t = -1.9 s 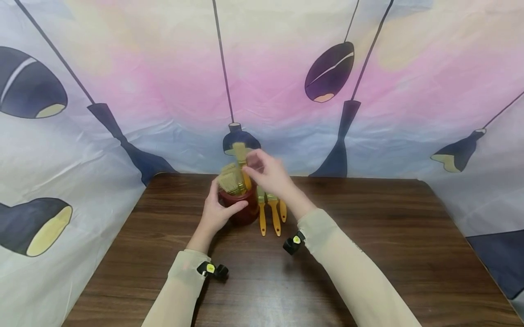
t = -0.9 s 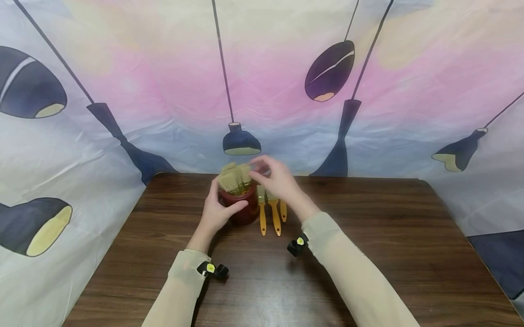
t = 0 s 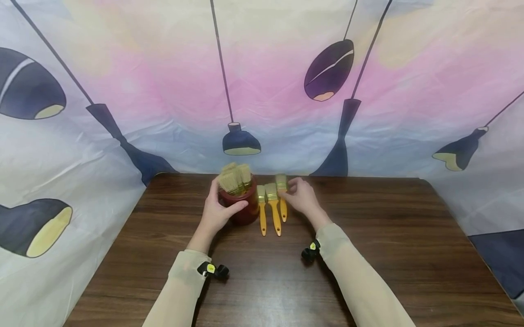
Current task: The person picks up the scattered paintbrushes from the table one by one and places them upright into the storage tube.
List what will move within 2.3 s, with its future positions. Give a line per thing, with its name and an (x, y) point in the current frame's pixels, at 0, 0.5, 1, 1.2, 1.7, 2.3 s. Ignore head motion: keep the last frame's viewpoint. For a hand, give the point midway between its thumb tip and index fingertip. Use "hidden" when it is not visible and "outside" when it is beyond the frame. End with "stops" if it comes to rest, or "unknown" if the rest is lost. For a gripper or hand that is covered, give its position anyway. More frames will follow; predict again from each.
yellow-handled paintbrush: (282, 198) (297, 199) (298, 198) (296, 190) (281, 163) (250, 156)
right hand: (277, 188) (286, 194) (290, 195) (286, 186) (272, 157) (241, 149)

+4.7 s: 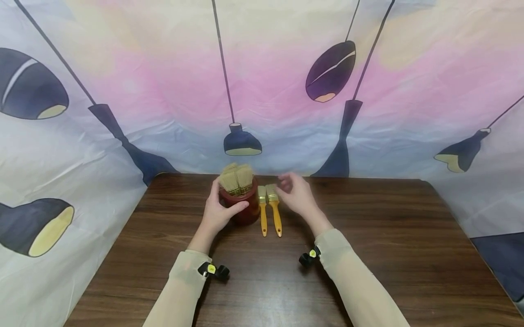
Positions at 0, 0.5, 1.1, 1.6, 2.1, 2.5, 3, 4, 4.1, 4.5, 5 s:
yellow-handled paintbrush: (275, 209) (275, 209) (293, 207) (300, 203) (294, 167) (264, 156) (241, 181) (236, 193) stops
right hand: (270, 184) (272, 199) (284, 203) (290, 200) (286, 162) (254, 150) (233, 170) (248, 182) (255, 181) (264, 195) (260, 200)

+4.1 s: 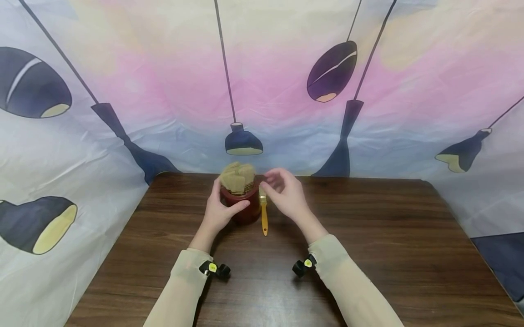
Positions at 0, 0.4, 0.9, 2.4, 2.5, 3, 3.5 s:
narrow yellow-handled paintbrush: (264, 210) (264, 210) (264, 209) (300, 195) (297, 186) (270, 157) (251, 176)
right hand: (256, 181) (264, 195) (261, 199) (290, 190) (288, 181) (261, 156) (244, 175)

